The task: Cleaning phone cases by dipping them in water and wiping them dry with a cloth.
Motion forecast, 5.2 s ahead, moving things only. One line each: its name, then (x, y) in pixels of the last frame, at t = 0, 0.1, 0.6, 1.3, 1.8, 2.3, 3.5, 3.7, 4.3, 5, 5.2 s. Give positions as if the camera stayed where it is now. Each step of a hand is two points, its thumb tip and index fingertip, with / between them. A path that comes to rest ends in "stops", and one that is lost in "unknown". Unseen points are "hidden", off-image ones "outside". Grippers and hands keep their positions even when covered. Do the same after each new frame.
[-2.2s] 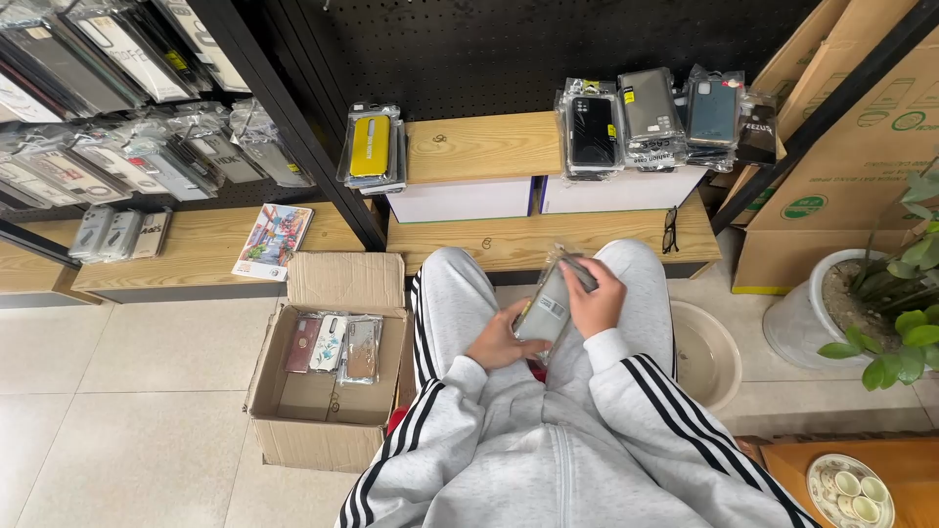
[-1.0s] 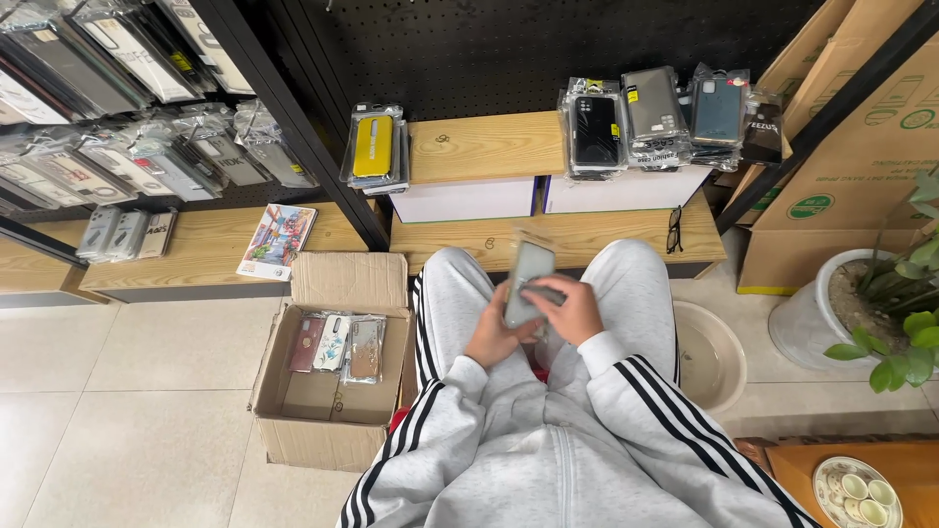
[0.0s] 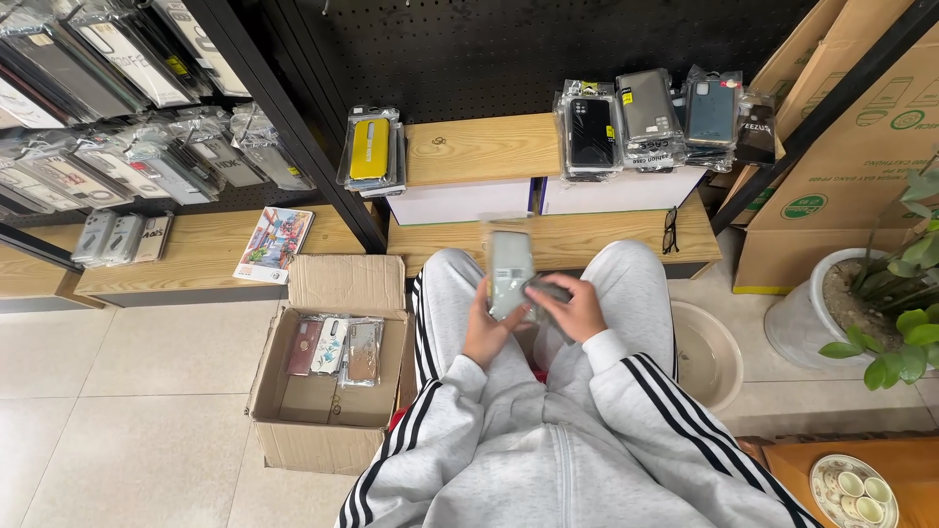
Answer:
green phone case in plastic sleeve: (509, 273) (501, 270) (504, 272) (544, 294) (523, 280) (529, 287) (537, 300) (521, 283) (526, 286) (542, 304) (539, 294)
dark grey cloth: (549, 290) (545, 293) (546, 293) (584, 273) (554, 284) (556, 285) (563, 279) (532, 305) (537, 304) (571, 275) (582, 274)
left hand: (527, 306)/(501, 269) (521, 304)/(494, 270) (522, 302)/(497, 272) (549, 333)/(539, 286) (538, 315)/(514, 270) (538, 327)/(519, 277) (536, 336)/(525, 289) (533, 324)/(514, 278) (535, 327)/(517, 280) (541, 342)/(538, 298) (541, 336)/(530, 287)
right hand: (528, 293)/(535, 286) (527, 296)/(529, 291) (525, 291)/(531, 287) (567, 262)/(573, 263) (535, 287)/(541, 274) (535, 283)/(540, 275) (545, 279)/(544, 269) (520, 306)/(515, 297) (519, 310)/(515, 299) (552, 269)/(558, 263) (566, 265)/(573, 259)

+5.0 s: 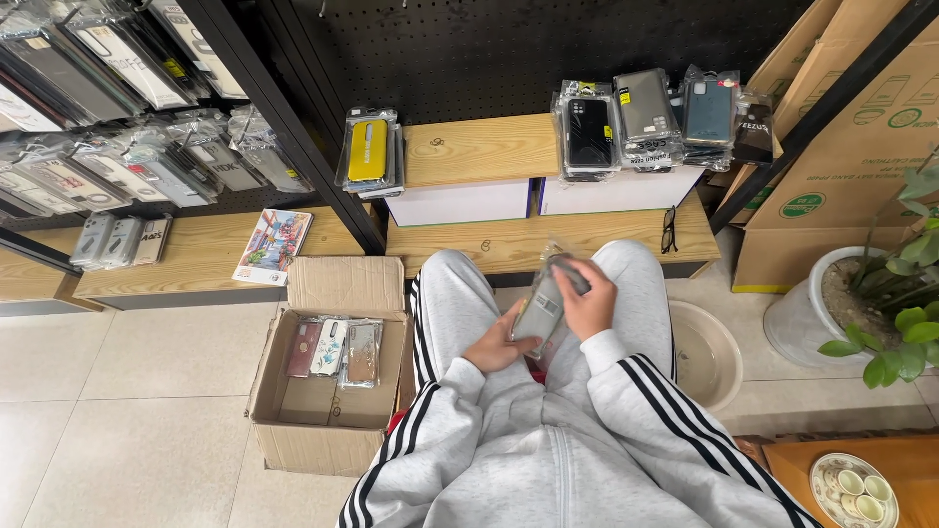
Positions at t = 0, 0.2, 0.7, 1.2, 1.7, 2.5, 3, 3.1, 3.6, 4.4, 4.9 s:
green phone case in plastic sleeve: (541, 304) (538, 294) (525, 284) (538, 291) (542, 306) (538, 296) (528, 287) (511, 275) (405, 157) (369, 144) (374, 151)
dark grey cloth: (571, 274) (581, 273) (562, 279) (582, 274) (571, 272) (581, 274) (564, 280) (545, 294) (543, 290) (542, 272) (540, 276)
left hand: (541, 341)/(537, 298) (540, 336)/(530, 287) (533, 325)/(520, 281) (543, 332)/(533, 286) (534, 343)/(541, 307) (537, 334)/(527, 288) (537, 328)/(527, 290) (522, 313)/(508, 284) (407, 189)/(401, 167) (393, 159)/(344, 151) (404, 178)/(356, 163)
right hand: (551, 269)/(558, 263) (565, 264)/(572, 259) (542, 279)/(548, 272) (565, 264)/(571, 262) (552, 267)/(557, 261) (565, 266)/(570, 262) (546, 277)/(551, 271) (525, 297)/(530, 288) (526, 288)/(529, 284) (528, 276)/(529, 266) (527, 278)/(529, 271)

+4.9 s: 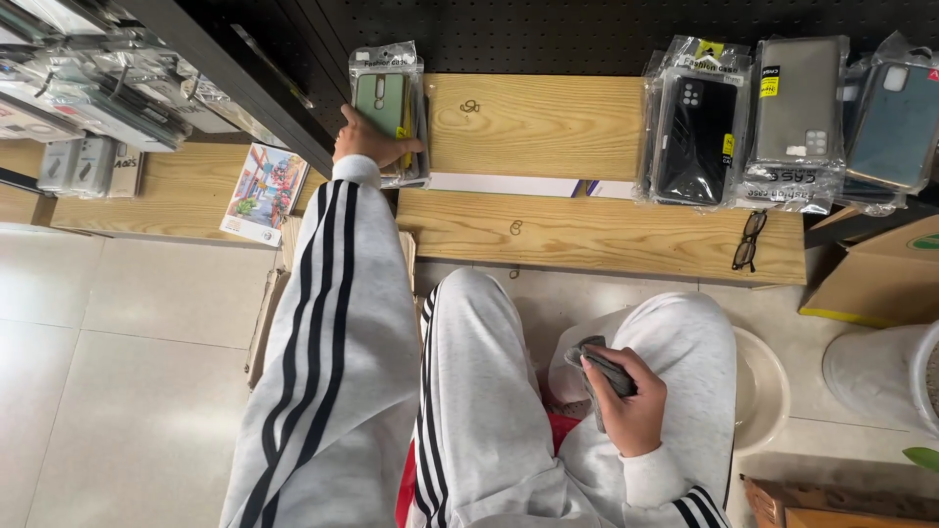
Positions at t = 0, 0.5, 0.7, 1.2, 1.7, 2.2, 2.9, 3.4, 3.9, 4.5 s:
green phone case in plastic sleeve: (380, 103) (385, 114) (388, 118) (408, 115) (428, 111) (439, 105) (433, 122) (448, 129) (450, 373) (386, 335)
dark grey cloth: (605, 368) (612, 369) (610, 370) (608, 373) (613, 370) (620, 368) (630, 369) (864, 388) (720, 415) hidden
stack of packaged phone cases with a yellow case: (390, 117) (397, 116) (398, 118) (409, 118) (410, 98) (422, 94) (424, 99) (425, 113) (448, 359) (381, 315)
left hand: (421, 146)/(355, 117) (397, 113)/(360, 116) (397, 125)/(381, 146) (423, 119)/(411, 139) (413, 151)/(375, 103) (406, 146)/(391, 93) (413, 162)/(399, 92) (414, 162)/(400, 108) (457, 398)/(447, 354) (401, 359)/(368, 302)
right hand: (585, 367)/(589, 354) (590, 366)/(593, 352) (587, 368)/(590, 354) (585, 367)/(588, 353) (589, 367)/(591, 354) (592, 367)/(593, 352) (595, 369)/(596, 355) (830, 372)/(836, 363) (728, 424)/(748, 408) (464, 337)/(462, 287)

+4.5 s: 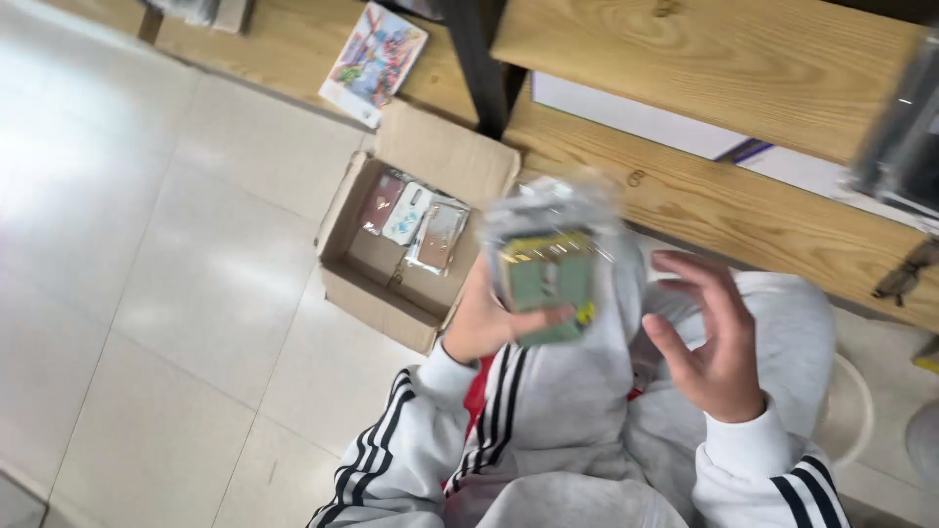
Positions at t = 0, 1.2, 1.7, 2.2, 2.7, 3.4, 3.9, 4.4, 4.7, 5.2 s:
dark grey cloth: hidden hidden hidden hidden hidden (795, 418) (795, 418) (791, 414) (777, 405) (731, 396)
stack of packaged phone cases with a yellow case: (547, 261) (479, 251) (477, 260) (476, 255) (492, 234) (492, 234) hidden hidden hidden hidden
stack of packaged black phone cases: (902, 139) (902, 139) (902, 139) (902, 139) (902, 139) outside (780, 5) outside stops
left hand: (559, 319)/(533, 241) (482, 279)/(460, 243) (473, 287)/(445, 297) (482, 277)/(456, 291) (511, 223)/(503, 230) outside/(907, 157) (752, 68)/(714, 62) (861, 417)/outside outside outside
right hand: (644, 320)/(664, 262) (707, 266)/(709, 272) (702, 264)/(704, 266) (695, 271)/(696, 273) (749, 279)/(741, 284) (746, 300)/(754, 297) (882, 395)/(899, 379) (758, 415)/(773, 413) (741, 396)/(773, 393) (728, 385)/(726, 393)

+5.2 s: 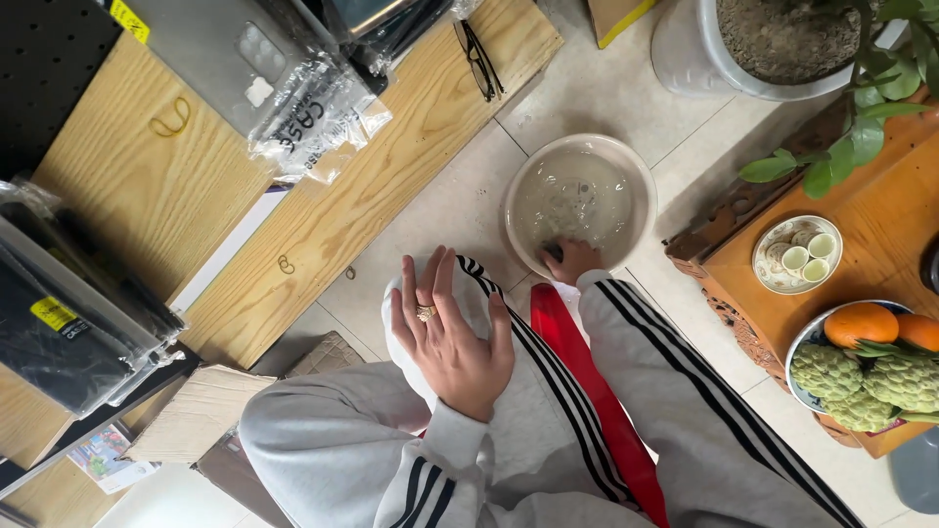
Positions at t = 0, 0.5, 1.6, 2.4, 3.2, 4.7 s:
dark grey cloth: (556, 251) (574, 239) (598, 214) (586, 214) (615, 252) (631, 283)
left hand: (495, 295)/(456, 251) (499, 299)/(461, 254) (501, 295)/(466, 256) (554, 221)/(537, 204) (582, 257)/(608, 219) (633, 237)/(642, 239)
right hand: (540, 254)/(556, 248) (564, 248)/(570, 238) (597, 194)/(594, 234) (589, 231)/(600, 220) (622, 290)/(627, 246) (617, 280)/(593, 263)

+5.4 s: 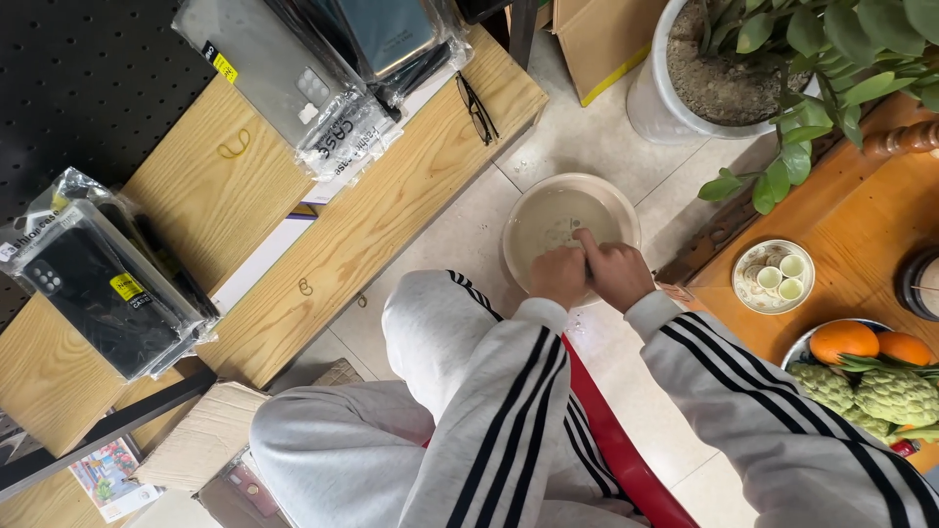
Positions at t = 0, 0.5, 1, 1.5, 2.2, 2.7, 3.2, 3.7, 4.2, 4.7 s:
dark grey cloth: (588, 270) (618, 262) (618, 304) (606, 277) (587, 269) (586, 267) (604, 266) (624, 301) (608, 294) (598, 273)
left hand: (584, 277)/(575, 272) (584, 250)/(586, 254) (608, 250)/(612, 254) (588, 257)/(588, 268) (583, 279)/(574, 270) (584, 279)/(570, 275) (581, 256)/(579, 262) (610, 262)/(611, 269) (601, 265)/(602, 274) (582, 259)/(583, 271)
right hand: (591, 266)/(584, 243) (623, 255)/(600, 238) (604, 305)/(591, 303) (588, 292)/(593, 296) (597, 271)/(586, 252) (592, 252)/(583, 245) (605, 269)/(590, 248) (610, 316)/(600, 303) (582, 299)/(618, 306) (604, 275)/(598, 252)

